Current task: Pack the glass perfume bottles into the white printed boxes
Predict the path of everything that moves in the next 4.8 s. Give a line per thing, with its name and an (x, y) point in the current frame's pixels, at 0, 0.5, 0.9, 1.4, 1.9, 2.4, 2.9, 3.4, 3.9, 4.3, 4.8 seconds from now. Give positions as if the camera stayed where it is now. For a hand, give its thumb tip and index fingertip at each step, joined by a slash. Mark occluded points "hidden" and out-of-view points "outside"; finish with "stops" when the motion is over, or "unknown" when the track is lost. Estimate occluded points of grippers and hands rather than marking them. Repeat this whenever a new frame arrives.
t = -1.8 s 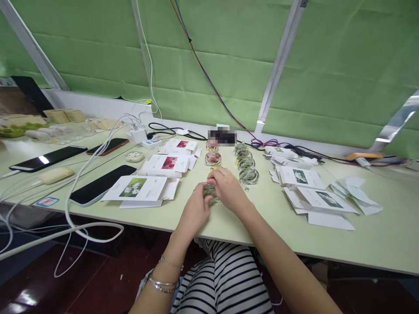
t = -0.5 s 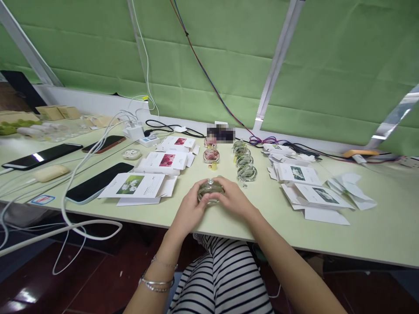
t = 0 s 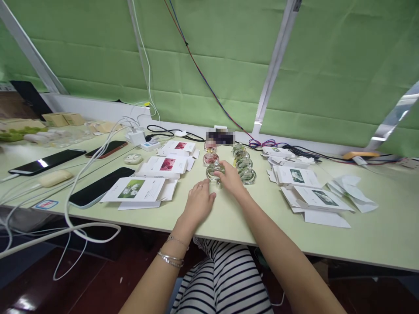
white box with green flower print: (318, 199) (318, 199) (318, 199) (318, 199) (318, 199) (318, 199) (318, 199) (318, 199) (315, 193) (331, 199) (304, 215)
left hand: (212, 192)/(209, 179) (212, 192)/(208, 180) (211, 194)/(204, 183) (211, 195)/(206, 184) (211, 194)/(204, 181) (166, 192)/(158, 180) (169, 187)/(162, 172) (218, 202)/(220, 192) (214, 200)/(219, 193) (212, 200)/(218, 193) (215, 201)/(219, 197)
right hand: (215, 171)/(215, 163) (214, 175)/(214, 166) (211, 175)/(209, 166) (210, 173)/(209, 165) (213, 170)/(211, 163) (210, 176)/(212, 163) (205, 173)/(213, 153) (310, 193)/(338, 182) (338, 199)/(355, 201) (360, 212)/(374, 211) (339, 214)/(347, 210)

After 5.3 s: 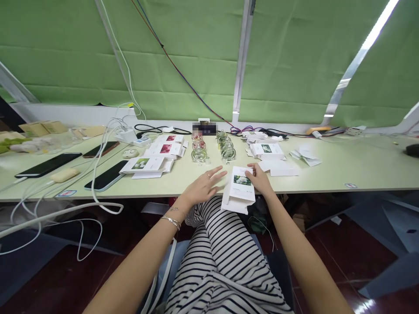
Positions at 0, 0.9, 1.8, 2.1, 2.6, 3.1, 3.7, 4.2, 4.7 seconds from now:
white box with green flower print: (240, 188) (226, 187) (216, 181) (216, 179) (216, 181) (215, 181) (213, 181) stops
left hand: (217, 187)/(226, 172) (221, 192)/(224, 182) (204, 199)/(209, 186) (202, 198)/(206, 183) (201, 194)/(204, 182) (202, 193)/(198, 178) (202, 192)/(198, 183) (203, 192)/(199, 177) (202, 194)/(196, 180)
right hand: (247, 171)/(247, 167) (235, 186)/(231, 177) (224, 197)/(224, 177) (225, 195)/(226, 173) (224, 196)/(225, 173) (224, 197)/(225, 173) (224, 193)/(223, 172) (231, 189)/(226, 171) (229, 189)/(225, 172)

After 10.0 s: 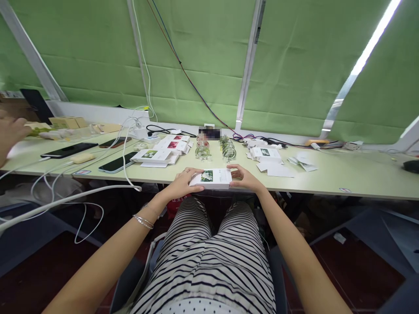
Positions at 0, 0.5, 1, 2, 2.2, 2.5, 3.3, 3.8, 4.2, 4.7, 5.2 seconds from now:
right hand: (230, 185)/(227, 168) (230, 185)/(226, 169) (231, 178)/(228, 167) (232, 176)/(229, 167) (230, 177)/(228, 169) (230, 177)/(228, 170) (230, 177)/(227, 171) (231, 177)/(229, 172) (230, 177)/(229, 172) (229, 178)/(227, 174) (228, 181)/(228, 176)

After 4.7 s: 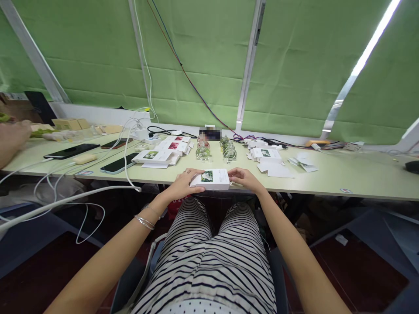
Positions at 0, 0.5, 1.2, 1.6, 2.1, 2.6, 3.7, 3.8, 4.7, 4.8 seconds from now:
white box with green flower print: (211, 179) (211, 179) (211, 179) (215, 168) (222, 163) (217, 163) (252, 158) stops
plain white cardboard insert: (278, 171) (278, 171) (278, 171) (278, 171) (278, 171) (278, 171) (278, 171) (278, 171) (289, 174) (291, 175)
left hand: (204, 188)/(204, 172) (204, 188)/(204, 172) (205, 189)/(205, 173) (206, 180)/(198, 150) (209, 190)/(213, 174) (209, 189)/(213, 179) (208, 195)/(215, 184) stops
right hand: (230, 179)/(228, 175) (229, 182)/(228, 177) (218, 192)/(220, 176) (217, 181)/(218, 165) (227, 175)/(225, 165) (228, 176)/(225, 164) (256, 171)/(263, 159) (265, 172)/(267, 160) (307, 178)/(296, 174) (312, 171)/(297, 167)

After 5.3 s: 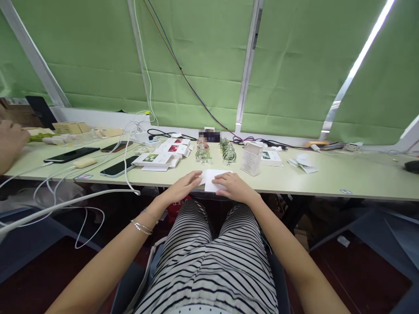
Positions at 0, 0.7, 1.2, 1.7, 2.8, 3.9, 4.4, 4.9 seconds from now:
plain white cardboard insert: (212, 180) (216, 180) (215, 177) (212, 171) (210, 177) (218, 179) stops
left hand: (202, 179)/(203, 172) (205, 189)/(204, 172) (206, 189)/(208, 173) (204, 181)/(205, 170) (214, 196)/(215, 182) (205, 188)/(207, 182) (204, 187)/(205, 184) (205, 186)/(206, 187)
right hand: (216, 192)/(210, 182) (225, 191)/(225, 169) (222, 185)/(224, 162) (222, 172)/(227, 161) (206, 192)/(213, 168) (228, 189)/(224, 174) stops

